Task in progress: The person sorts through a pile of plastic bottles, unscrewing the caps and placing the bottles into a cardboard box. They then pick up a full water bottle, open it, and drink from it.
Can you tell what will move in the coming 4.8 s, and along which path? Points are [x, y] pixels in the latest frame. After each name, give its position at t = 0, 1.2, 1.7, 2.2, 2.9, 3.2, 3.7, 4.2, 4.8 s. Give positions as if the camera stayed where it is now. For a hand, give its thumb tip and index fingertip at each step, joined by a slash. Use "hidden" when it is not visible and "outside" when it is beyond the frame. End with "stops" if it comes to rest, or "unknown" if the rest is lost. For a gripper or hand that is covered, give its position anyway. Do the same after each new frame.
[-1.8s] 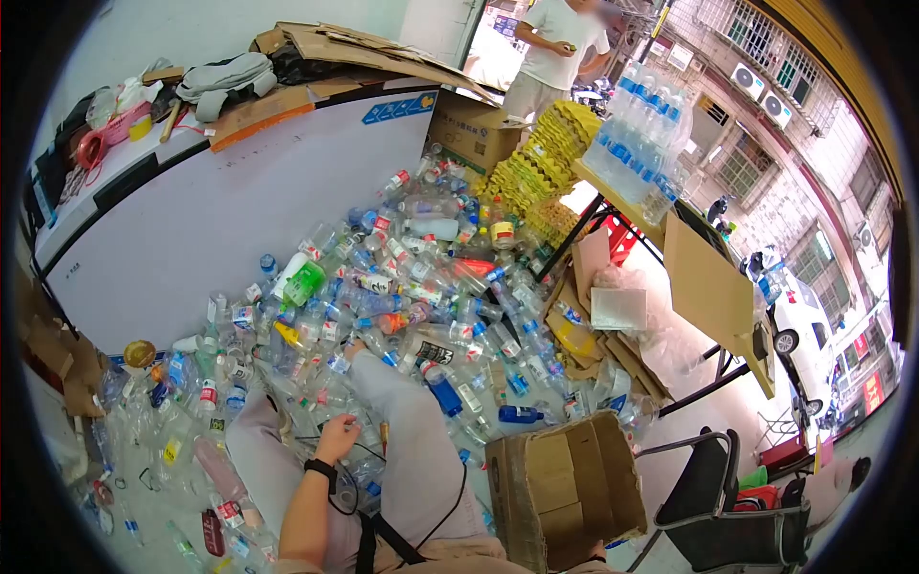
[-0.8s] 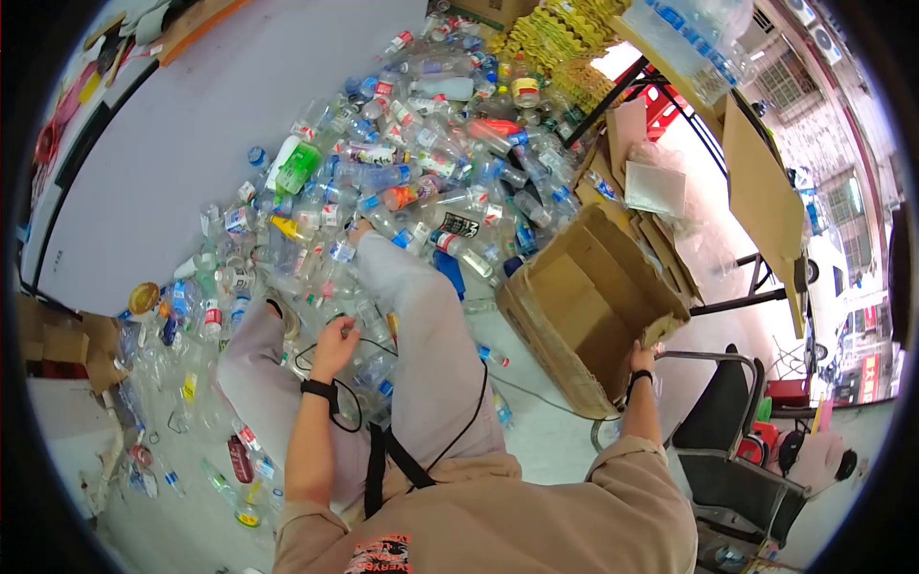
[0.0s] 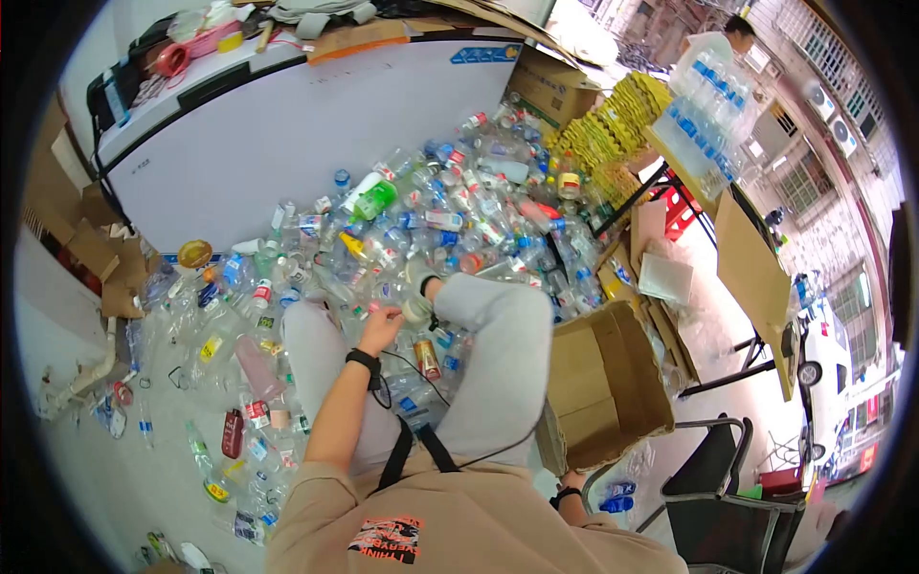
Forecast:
left hand: [401, 316]/[397, 310] [369, 311]/[365, 304] [349, 312]/[347, 308] [359, 317]/[356, 314] [353, 322]/[351, 317] [354, 319]/[352, 314] [356, 321]/[353, 317] [364, 319]/[362, 313] [376, 318]/[373, 312]

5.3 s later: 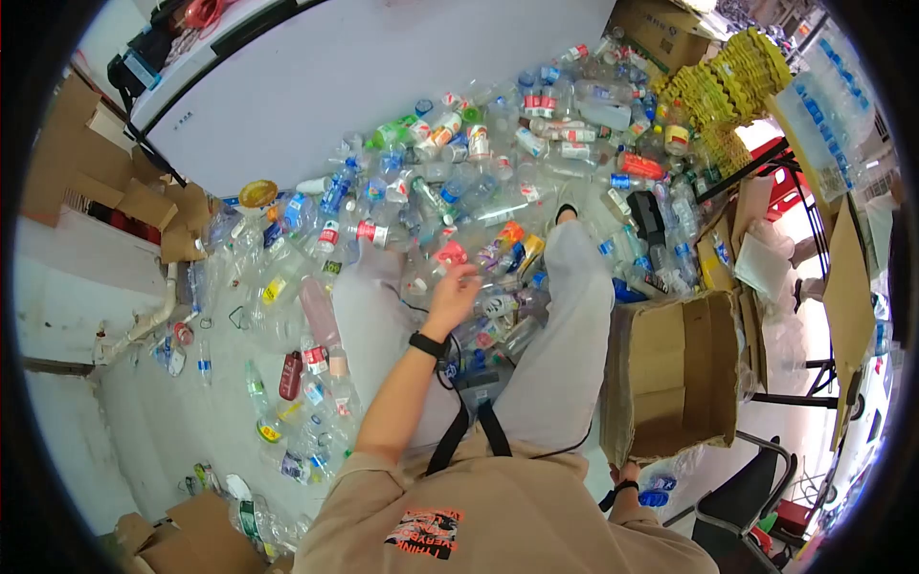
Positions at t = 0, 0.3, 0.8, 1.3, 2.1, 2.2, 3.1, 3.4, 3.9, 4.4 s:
open brown cardboard box: [672, 377] [673, 379] [676, 371] [676, 371] [676, 371] [676, 371] [668, 389] [654, 412] [658, 344] [656, 343]
clear bottle with blue label and white cap: hidden hidden hidden [452, 300] [695, 414] [693, 436] [650, 474] [645, 486] [658, 405] [651, 331]
left hand: [478, 279]/[474, 271] [449, 254]/[450, 247] [392, 248]/[395, 243] [393, 240]/[396, 235] [513, 292]/[515, 284] [536, 300]/[537, 291] [626, 335]/[630, 332] [619, 366]/[627, 358] [608, 303]/[611, 293] [613, 297]/[624, 275]
right hand: [628, 456]/[621, 454] [662, 442]/[691, 440] [484, 309]/[480, 304] [470, 315]/[456, 297] [695, 416]/[710, 411] [688, 435]/[704, 444] [646, 474]/[654, 473] [646, 486]/[648, 487] [659, 406]/[663, 409] [644, 340]/[659, 330]

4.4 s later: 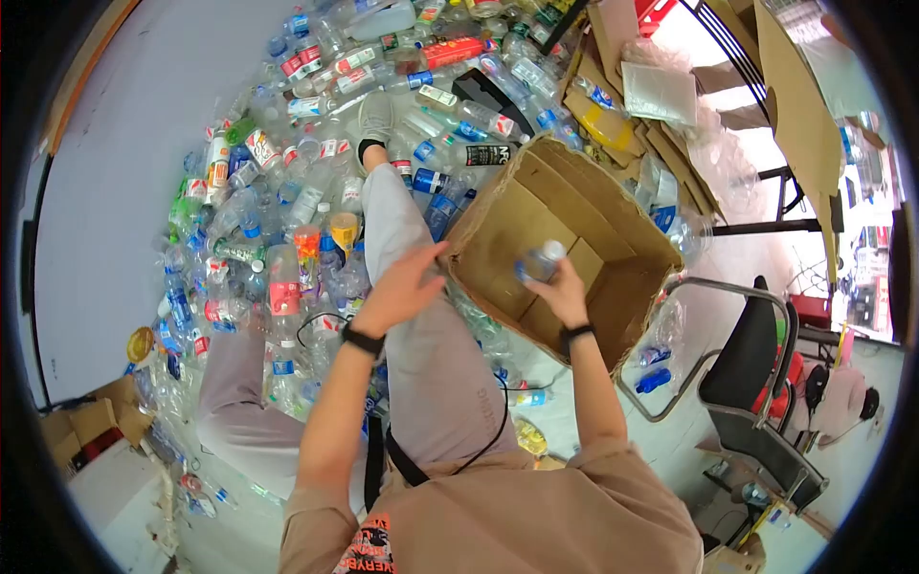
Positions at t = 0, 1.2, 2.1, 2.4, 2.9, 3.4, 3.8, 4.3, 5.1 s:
clear bottle with blue label and white cap: [536, 265] [522, 186] [525, 184] [511, 204] [511, 202] [510, 201] [510, 200] [527, 171] [529, 179]
left hand: [442, 283]/[444, 243] [319, 340]/[316, 323] [317, 352]/[314, 333] [307, 363]/[303, 343] [316, 349]/[313, 333] [320, 343]/[320, 330] stops
right hand: [530, 283]/[546, 257] [522, 182]/[532, 172] [528, 185]/[546, 170] [512, 205]/[532, 188] [487, 240]/[491, 228] [463, 248]/[469, 234] [496, 202]/[511, 192] [526, 171]/[537, 160] [531, 168]/[548, 158]

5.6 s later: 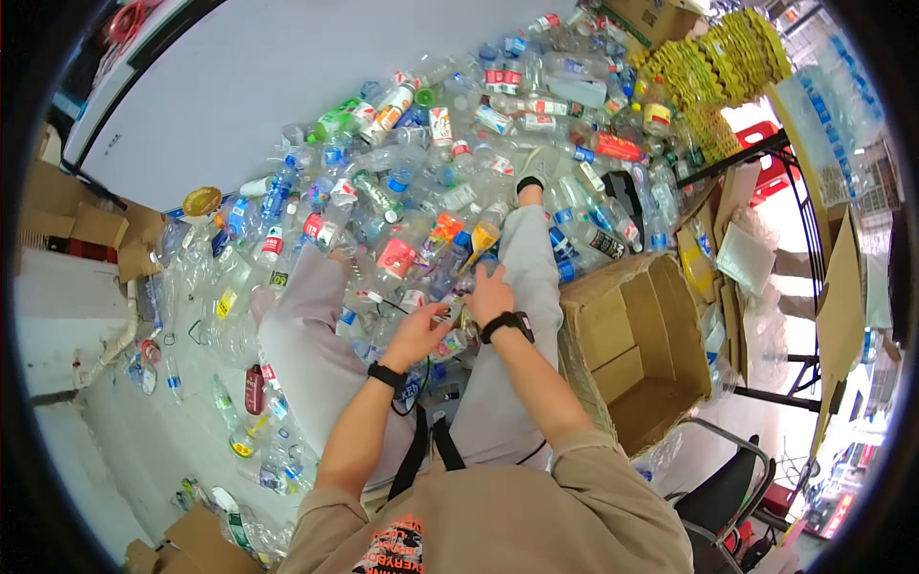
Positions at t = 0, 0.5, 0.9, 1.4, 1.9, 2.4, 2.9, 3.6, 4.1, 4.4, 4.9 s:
clear bottle with blue label and white cap: [487, 273] [478, 279] [460, 311] [489, 338] [667, 318] [632, 282] [635, 286] hidden hidden hidden hidden
clear bottle with red label and white cap: hidden hidden hidden hidden hidden hidden hidden hidden [374, 302] [401, 274] [466, 338]
left hand: [449, 326]/[445, 307] [461, 312]/[456, 296] [469, 345]/[452, 294] [480, 358]/[476, 315] [483, 335]/[485, 307] [478, 323]/[478, 300] [474, 327]/[473, 306] [440, 322]/[437, 310] [397, 285]/[394, 276] [400, 285]/[398, 273] [430, 305]/[422, 294]
right hand: [470, 292]/[482, 269] [485, 345]/[516, 315] [507, 340]/[532, 305] [513, 347]/[532, 325] [678, 316]/[690, 315] [624, 281]/[634, 270] [631, 284]/[637, 279] [451, 265]/[455, 265] [374, 287]/[375, 300] [405, 281]/[396, 293] [519, 344]/[524, 333]

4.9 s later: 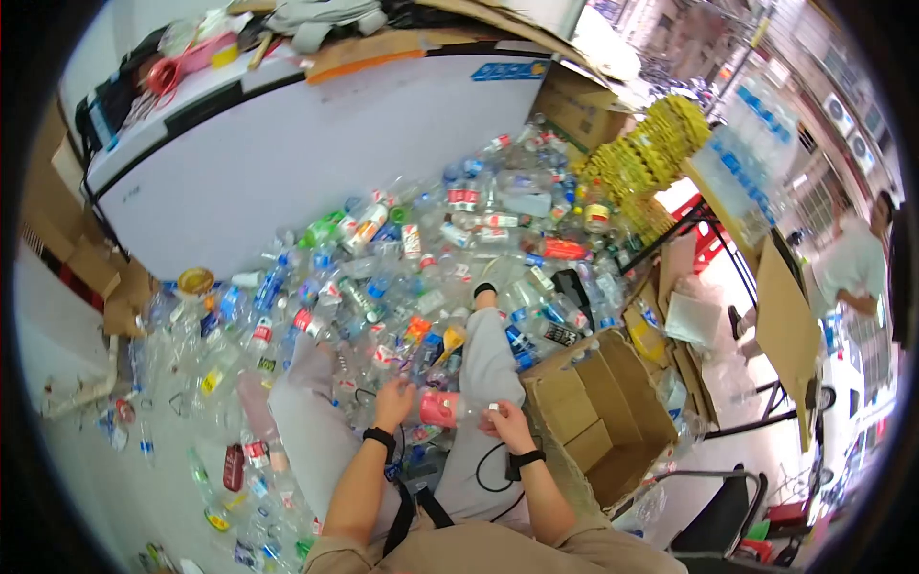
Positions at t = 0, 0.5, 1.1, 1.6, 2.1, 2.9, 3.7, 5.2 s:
clear bottle with red label and white cap: [442, 409] [437, 397] [439, 400] [438, 400] [436, 398] [438, 395] [579, 397] hidden
left hand: [411, 384]/[403, 376] [398, 393]/[389, 398] [403, 392]/[388, 385] [395, 386]/[387, 387] [393, 386]/[388, 387] [392, 377]/[389, 378] [405, 381]/[405, 379] [384, 378]/[377, 372]
right hand: [487, 409]/[491, 402] [483, 405]/[482, 410] [484, 405]/[485, 415] [491, 402]/[489, 409] [486, 404]/[486, 407] [490, 401]/[490, 404] [590, 385]/[602, 383] [385, 389]/[377, 391]

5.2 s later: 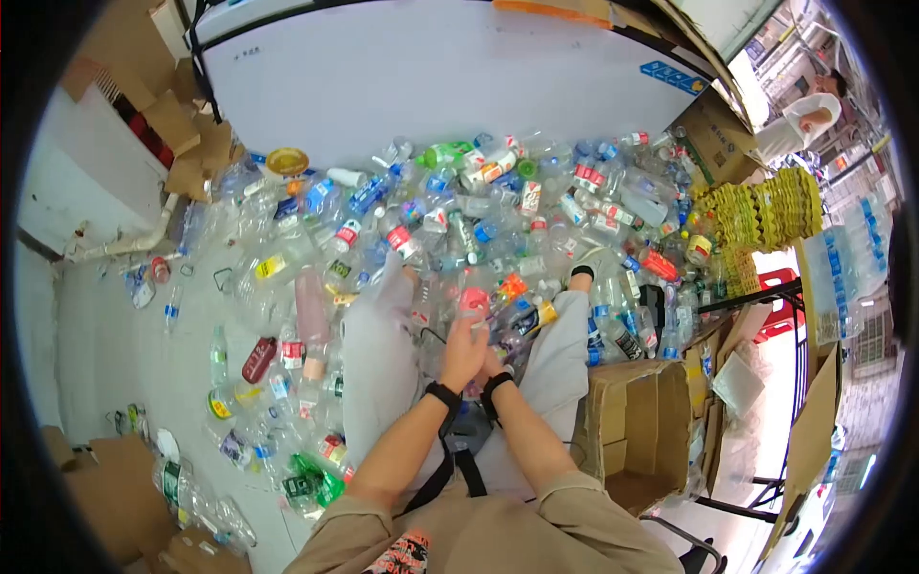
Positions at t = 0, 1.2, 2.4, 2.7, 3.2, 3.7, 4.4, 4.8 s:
clear bottle with blue label and white cap: [488, 232] [488, 232] [510, 345] [522, 350] [684, 417] [643, 397] [651, 386] [671, 369]
left hand: [482, 331]/[475, 321] [493, 319]/[489, 307] [509, 336]/[497, 317] [512, 341]/[498, 319] [521, 347]/[520, 353] [518, 357]/[516, 357] [528, 364]/[526, 359] [531, 368]/[527, 364]
right hand: [467, 339]/[457, 337] [514, 234]/[529, 228] [531, 395]/[555, 368] [542, 401]/[562, 383] [699, 433]/[704, 436] [650, 396]/[656, 398] [658, 386]/[670, 389] [609, 365]/[604, 360]

